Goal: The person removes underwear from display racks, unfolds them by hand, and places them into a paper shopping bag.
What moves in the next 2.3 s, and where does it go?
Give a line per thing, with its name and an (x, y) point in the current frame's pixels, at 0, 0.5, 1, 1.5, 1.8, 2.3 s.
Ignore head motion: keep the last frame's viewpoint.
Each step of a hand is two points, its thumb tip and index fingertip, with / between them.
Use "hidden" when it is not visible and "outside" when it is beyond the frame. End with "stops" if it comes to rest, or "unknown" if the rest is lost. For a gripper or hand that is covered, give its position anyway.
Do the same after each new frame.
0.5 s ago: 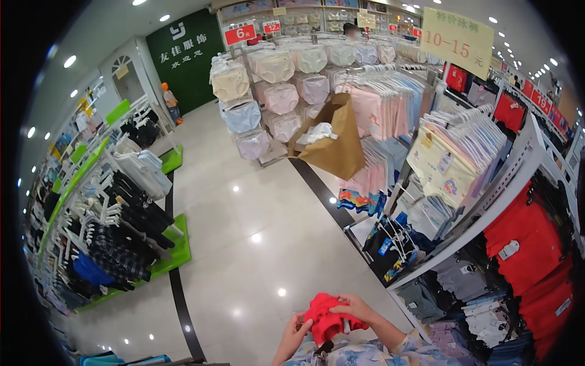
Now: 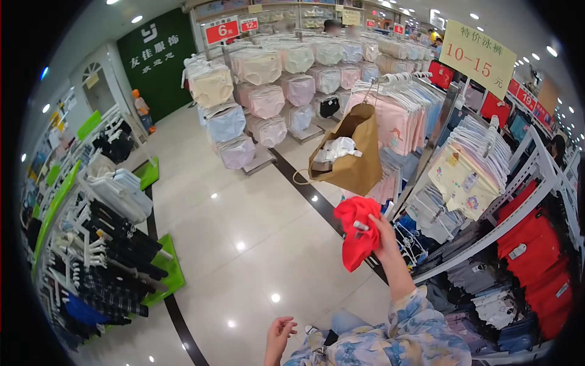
red underwear: (358, 231) (356, 146) (341, 147) (350, 149) stops
left hand: (291, 323)/(292, 319) (291, 265)/(291, 262) (312, 211)/(313, 212) (319, 208)/(322, 208) (320, 221)/(324, 221) (330, 237)/(326, 246)
right hand: (371, 216)/(369, 208) (365, 132)/(373, 128) (348, 147)/(348, 138) (352, 166)/(359, 157) (361, 183)/(369, 171) (324, 239)/(333, 231)

